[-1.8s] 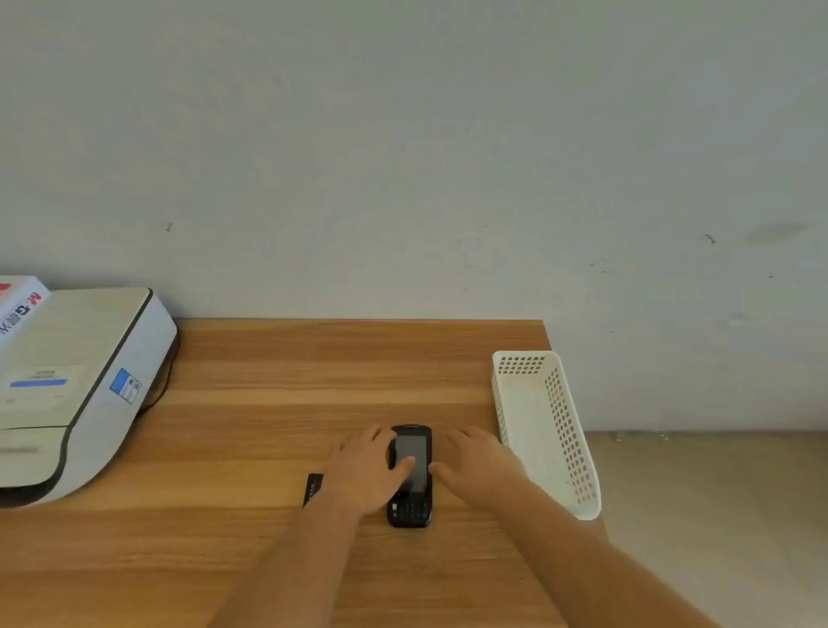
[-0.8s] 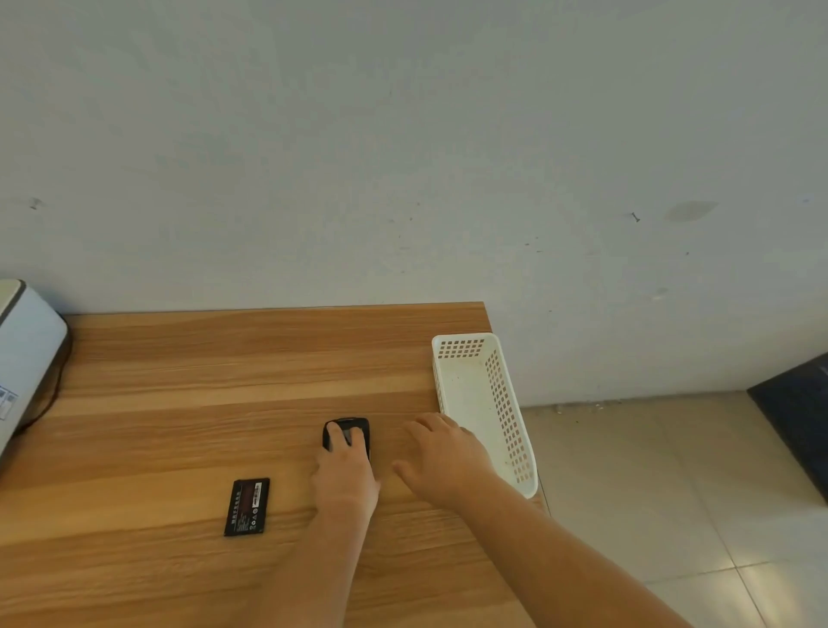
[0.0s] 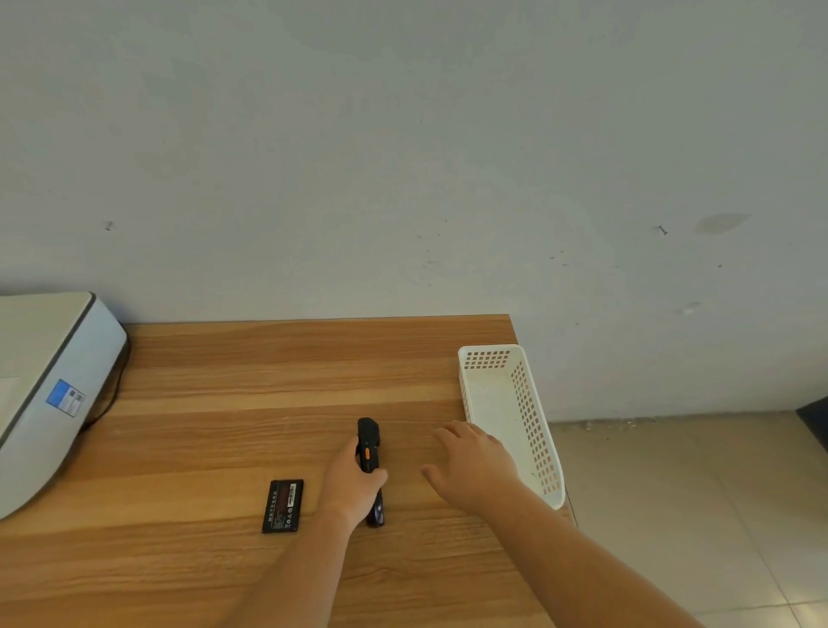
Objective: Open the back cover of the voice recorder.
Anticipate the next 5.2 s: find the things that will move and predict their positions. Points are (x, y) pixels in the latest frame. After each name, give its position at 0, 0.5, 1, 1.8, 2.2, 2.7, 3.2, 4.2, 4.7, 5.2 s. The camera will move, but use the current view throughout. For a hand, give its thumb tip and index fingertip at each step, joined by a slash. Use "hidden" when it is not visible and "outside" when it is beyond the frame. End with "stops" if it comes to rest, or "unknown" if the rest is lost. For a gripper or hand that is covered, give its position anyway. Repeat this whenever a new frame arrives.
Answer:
left hand: (381, 472)/(377, 443) (369, 470)/(362, 453) (389, 481)/(372, 464) (385, 477)/(354, 460) (377, 469)/(350, 454) (348, 475)/(334, 452) (351, 453)/(351, 433) (358, 447)/(360, 439) stops
right hand: (422, 460)/(434, 421) (431, 459)/(441, 423) (436, 457)/(445, 423) (423, 467)/(433, 432) (410, 468)/(420, 431) (376, 485)/(388, 451) (388, 456)/(394, 436) (385, 449)/(382, 438) (388, 452)/(385, 442) (386, 444)/(381, 436)

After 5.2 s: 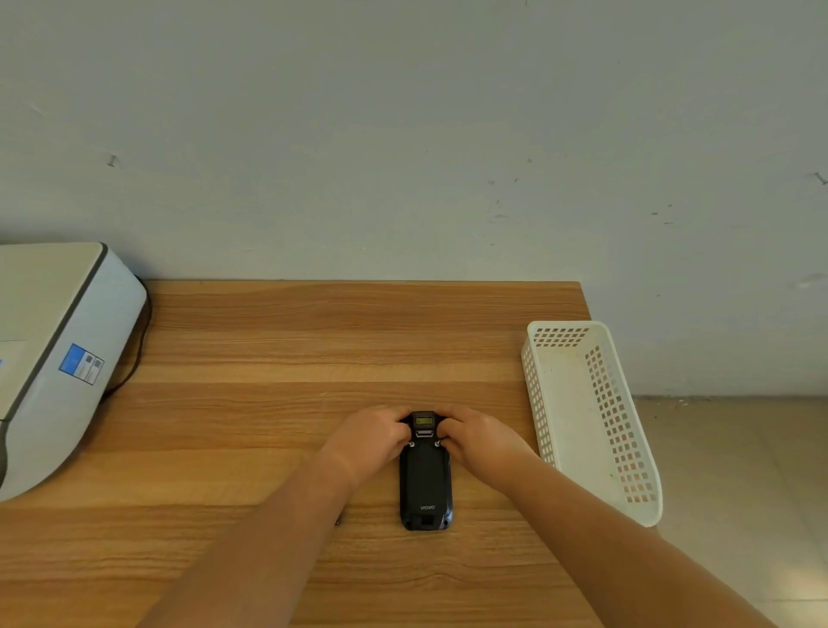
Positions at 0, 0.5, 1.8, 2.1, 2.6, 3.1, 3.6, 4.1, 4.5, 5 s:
left hand: (408, 434)/(410, 427) (407, 436)/(405, 429) (403, 435)/(404, 426) (395, 445)/(394, 439) (404, 432)/(405, 423) (388, 450)/(388, 443) (380, 464)/(384, 451) (408, 425)/(411, 424) (414, 450)/(411, 451) (409, 444)/(411, 445)
right hand: (440, 433)/(434, 423) (442, 433)/(435, 424) (440, 428)/(436, 419) (441, 447)/(439, 436) (439, 433)/(436, 425) (441, 432)/(437, 424) (440, 447)/(437, 433) (440, 433)/(434, 413) (440, 431)/(434, 421) (434, 453)/(437, 426)

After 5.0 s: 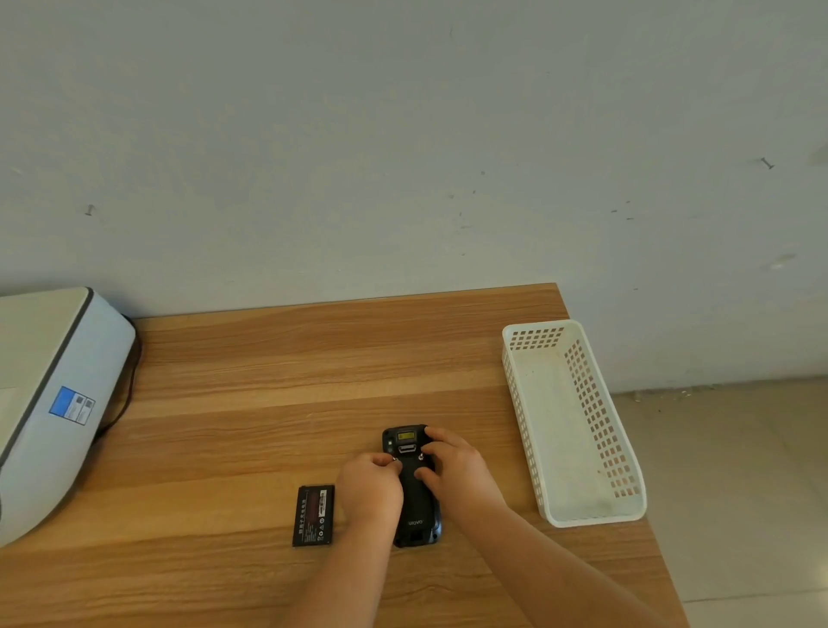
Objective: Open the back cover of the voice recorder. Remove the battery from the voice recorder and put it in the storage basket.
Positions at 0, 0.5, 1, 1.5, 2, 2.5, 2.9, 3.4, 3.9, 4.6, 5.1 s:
black back cover: (414, 496) (413, 495) (414, 496) (413, 495) (413, 495) (412, 496) (408, 498) (407, 499) (406, 495) (411, 495) (466, 474)
left hand: (394, 457)/(396, 458) (397, 454)/(395, 453) (394, 456)/(380, 451) (391, 456)/(373, 450) (393, 455)/(385, 441) (398, 465)/(394, 446) (401, 490)/(387, 464) (411, 536)/(376, 492) (411, 538)/(371, 500) (362, 519)/(351, 484) (372, 496)/(356, 476)
right hand: (420, 464)/(421, 437) (420, 464)/(421, 443) (420, 464)/(421, 443) (422, 466)/(422, 442) (424, 464)/(423, 441) (421, 468)/(419, 448) (410, 470)/(414, 446) (391, 471)/(406, 446) (383, 487)/(406, 447) (391, 477)/(413, 430) (444, 468)/(464, 430)

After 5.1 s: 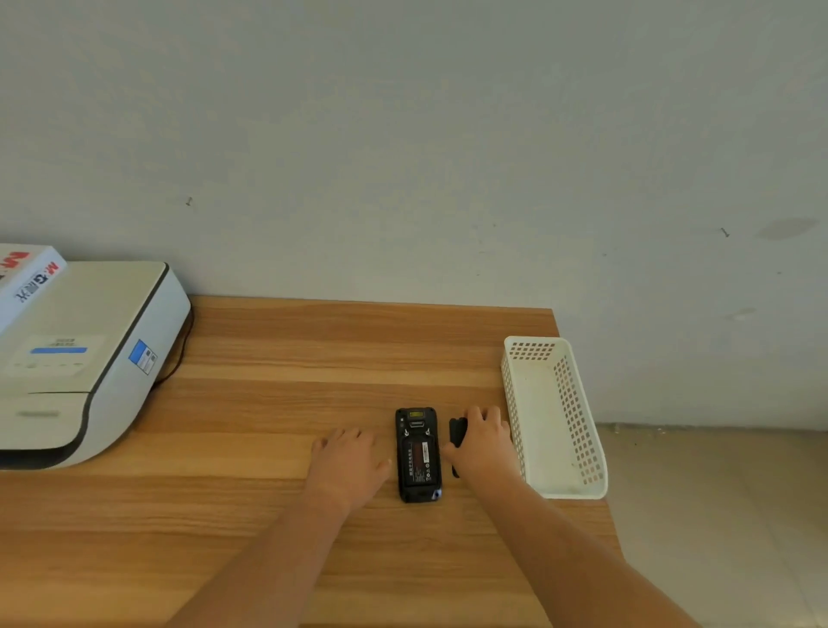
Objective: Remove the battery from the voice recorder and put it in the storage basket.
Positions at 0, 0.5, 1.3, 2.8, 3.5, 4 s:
black back cover: (466, 447) (471, 470) stops
flat black labeled battery: (418, 460) (418, 460) (418, 462) (416, 458) (431, 458) (549, 416)
left hand: (390, 454)/(376, 440) (384, 471)/(378, 461) (374, 460)/(373, 440) (359, 457)/(352, 454) (370, 453)/(360, 444) (394, 450)/(387, 448)
right hand: (448, 441)/(467, 414) (457, 463)/(469, 437) (420, 478)/(409, 442) (399, 465)/(418, 439) (411, 464)/(431, 432) (531, 420)/(552, 396)

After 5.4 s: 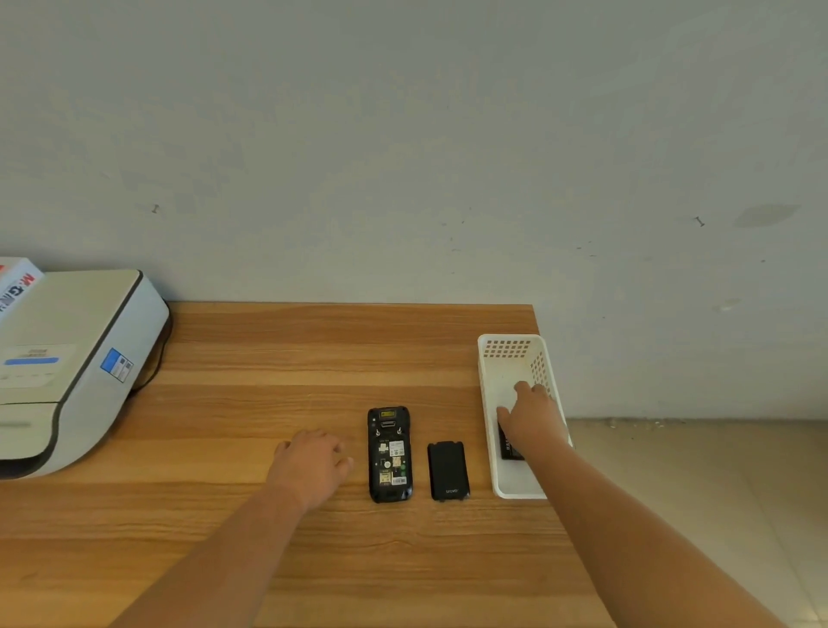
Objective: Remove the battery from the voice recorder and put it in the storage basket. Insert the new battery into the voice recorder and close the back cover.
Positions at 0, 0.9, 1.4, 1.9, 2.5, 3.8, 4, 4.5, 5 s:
flat black labeled battery: hidden (300, 474) (305, 476) (371, 455) (388, 462) stops
left hand: (352, 451)/(345, 446) (300, 490)/(301, 438) (301, 492)/(313, 439) (369, 474)/(378, 426) (392, 483)/(394, 441) (371, 491)/(382, 472) (370, 488)/(382, 473) (373, 483)/(384, 468) (367, 477)/(370, 457)
right hand: (503, 405)/(518, 385) (387, 467)/(394, 442) (402, 461)/(406, 441) (419, 452)/(424, 438) (429, 462)/(430, 446) (407, 488)/(394, 464) (411, 490)/(393, 464) (414, 464)/(401, 439) (450, 483)/(440, 425)

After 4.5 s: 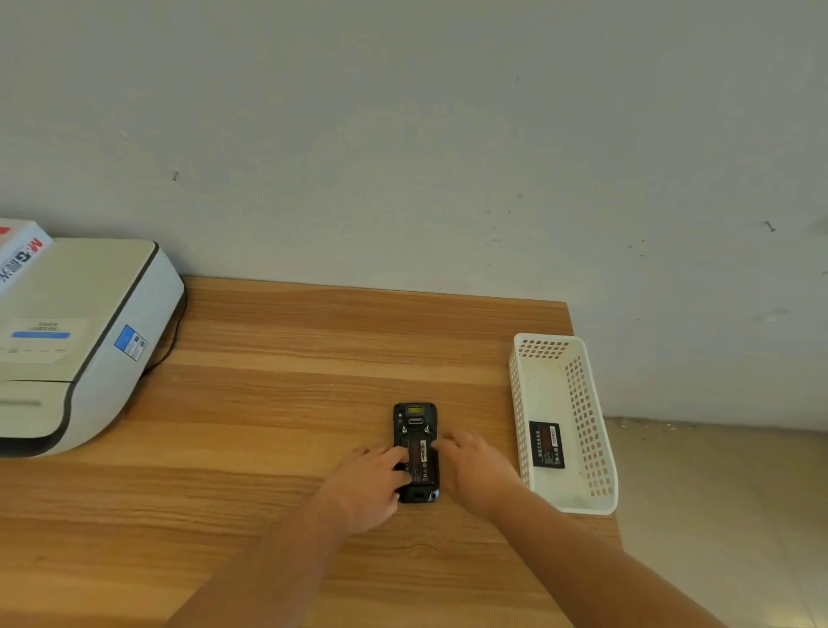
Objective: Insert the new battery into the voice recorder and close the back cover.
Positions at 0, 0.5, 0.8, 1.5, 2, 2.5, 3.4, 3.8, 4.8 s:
black back cover: (475, 471) (474, 474) (478, 477) (448, 440) (419, 455) (418, 459) (415, 466) stops
left hand: (402, 486)/(412, 469) (396, 479)/(398, 457) (394, 478)/(396, 457) (395, 456)/(392, 440) (378, 467)/(377, 454) (373, 471)/(373, 459) (379, 472)/(378, 461) (386, 466)/(387, 444) (409, 467)/(406, 435)
right hand: (445, 469)/(431, 440) (478, 488)/(468, 425) (480, 488)/(471, 428) (454, 423)/(444, 407) (427, 437)/(414, 422) (424, 439)/(414, 423) (413, 447)/(410, 422) (428, 451)/(422, 422) (434, 466)/(427, 437)

